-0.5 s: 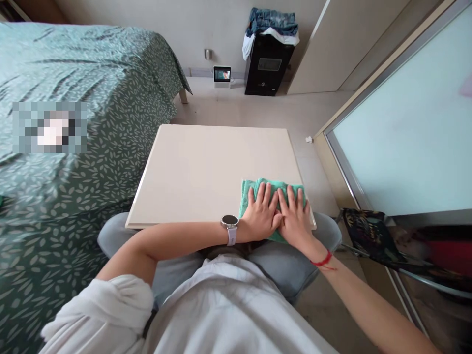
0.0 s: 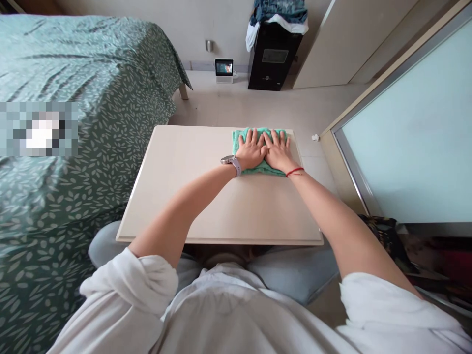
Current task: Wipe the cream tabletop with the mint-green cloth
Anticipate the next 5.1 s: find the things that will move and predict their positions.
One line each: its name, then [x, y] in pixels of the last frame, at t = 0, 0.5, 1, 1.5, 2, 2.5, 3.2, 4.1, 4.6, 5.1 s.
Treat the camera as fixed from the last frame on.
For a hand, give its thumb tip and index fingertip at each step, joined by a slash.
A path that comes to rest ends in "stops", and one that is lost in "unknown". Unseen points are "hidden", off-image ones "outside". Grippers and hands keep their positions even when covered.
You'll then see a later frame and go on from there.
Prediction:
mint-green cloth: [260, 152] [258, 143] [242, 194] [227, 174] [227, 141] [224, 170] [212, 184] [206, 160] [192, 214] [188, 156]
left hand: [264, 148]/[262, 135] [262, 139]/[258, 127] [247, 198]/[244, 175] [232, 177]/[229, 155] [230, 136]/[228, 123] [229, 173]/[226, 153] [224, 189]/[217, 164] [213, 159]/[208, 142] [202, 222]/[196, 193] [195, 157]/[193, 139]
right hand: [263, 147]/[262, 134] [261, 139]/[258, 127] [244, 196]/[244, 174] [227, 176]/[227, 154] [230, 137]/[230, 122] [225, 172]/[226, 153] [212, 186]/[215, 163] [204, 160]/[208, 141] [189, 219]/[192, 191] [187, 157]/[191, 138]

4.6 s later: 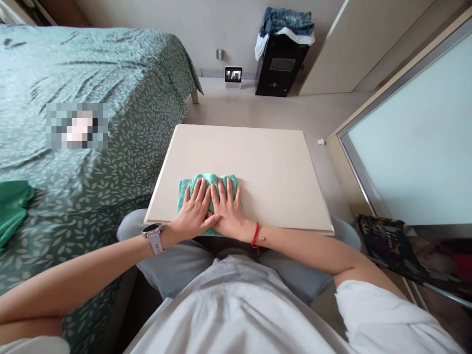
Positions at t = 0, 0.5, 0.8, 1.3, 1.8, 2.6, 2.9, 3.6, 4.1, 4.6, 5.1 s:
mint-green cloth: [209, 205] [204, 152] [204, 139] [201, 154] [178, 209] [187, 138] [187, 143] [207, 203] [217, 146] [218, 141] [227, 194]
left hand: [218, 212]/[212, 185] [211, 153]/[208, 138] [210, 134]/[207, 124] [208, 152]/[203, 139] [182, 219]/[179, 192] [191, 131]/[191, 123] [192, 140]/[188, 130] [221, 204]/[209, 184] [225, 143]/[219, 131] [225, 139]/[219, 127] [238, 198]/[228, 175]
right hand: [206, 208]/[209, 183] [204, 153]/[207, 136] [206, 135]/[207, 123] [200, 155]/[203, 138] [175, 218]/[177, 191] [187, 132]/[188, 121] [186, 141]/[187, 128] [211, 206]/[207, 183] [218, 146]/[218, 131] [221, 141]/[220, 127] [229, 197]/[226, 175]

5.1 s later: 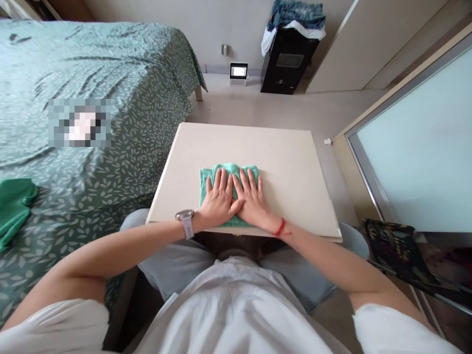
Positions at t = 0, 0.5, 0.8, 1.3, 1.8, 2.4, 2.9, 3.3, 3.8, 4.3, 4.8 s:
mint-green cloth: [230, 196] [240, 180] [244, 149] [245, 145] [248, 207] [258, 154] [258, 144] [263, 190] [271, 180] [270, 141] [276, 169]
left hand: [242, 200]/[232, 176] [251, 184]/[243, 162] [252, 147]/[247, 131] [252, 143]/[246, 130] [259, 214]/[251, 187] [266, 152]/[259, 136] [267, 142]/[260, 128] [273, 194]/[266, 171] [282, 182]/[273, 161] [281, 136]/[272, 124] [289, 169]/[277, 151]
right hand: [233, 199]/[230, 176] [242, 183]/[241, 163] [244, 148]/[245, 132] [247, 145]/[246, 130] [252, 210]/[249, 187] [258, 153]/[258, 138] [261, 143]/[260, 130] [266, 193]/[264, 171] [273, 184]/[272, 163] [274, 138]/[273, 126] [279, 171]/[276, 152]

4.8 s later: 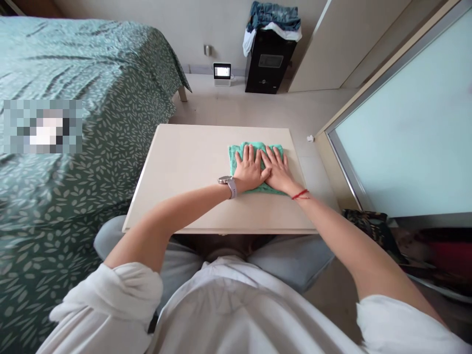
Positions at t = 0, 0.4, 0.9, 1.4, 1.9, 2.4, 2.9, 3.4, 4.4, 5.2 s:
mint-green cloth: [257, 168] [270, 211] [271, 150] [273, 143] [283, 197] [267, 188] [262, 142] [255, 168] [227, 142] [221, 192]
left hand: [269, 167]/[258, 150] [282, 221]/[273, 190] [283, 146]/[271, 132] [283, 139]/[276, 127] [301, 205]/[293, 179] [274, 194]/[270, 169] [269, 136]/[263, 124] [261, 172]/[257, 152] [235, 135]/[229, 126] [237, 194]/[224, 172]
right hand: [261, 169]/[258, 151] [275, 215]/[273, 189] [274, 150]/[271, 134] unknown

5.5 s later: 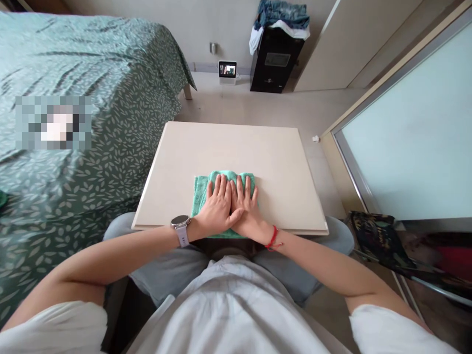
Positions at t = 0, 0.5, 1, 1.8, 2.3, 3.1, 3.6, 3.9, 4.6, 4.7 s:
mint-green cloth: [223, 204] [220, 145] [219, 141] [207, 201] [202, 142] [197, 179] [188, 185] [190, 153] [189, 151] [186, 165]
left hand: [239, 208]/[230, 182] [232, 140]/[226, 130] [230, 137]/[224, 125] [219, 203]/[212, 179] [210, 137]/[209, 128] [209, 178]/[202, 160] [198, 189]/[196, 165] [199, 152]/[198, 135] [197, 151]/[194, 135] [196, 166]/[192, 148]
right hand: [226, 203]/[226, 181] [221, 143]/[224, 128] [221, 140]/[224, 125] [208, 199]/[209, 177] [202, 139]/[207, 125] [199, 179]/[201, 159] [189, 184]/[192, 163] [189, 150]/[195, 134] [190, 151]/[194, 134] [188, 165]/[192, 147]

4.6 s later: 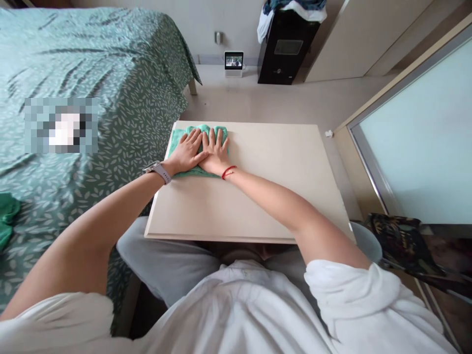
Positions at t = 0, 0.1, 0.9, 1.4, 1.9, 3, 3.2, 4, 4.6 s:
mint-green cloth: [198, 151] [197, 167] [188, 151] [190, 134] [181, 168] [214, 137] [215, 134] [232, 214] [237, 140]
left hand: [208, 151]/[204, 133] [207, 168]/[202, 148] [195, 148]/[193, 134] [194, 125]/[195, 121] [184, 164]/[180, 147] [225, 132]/[220, 120] [224, 128]/[220, 117] [254, 224]/[239, 192] [250, 135]/[243, 124]
right hand: [199, 151]/[204, 132] [198, 167]/[202, 147] [185, 148]/[188, 132] [189, 128]/[190, 115] [178, 165]/[176, 146] [218, 135]/[218, 120] [219, 130]/[218, 116] [237, 217]/[234, 191] [240, 139]/[239, 123]

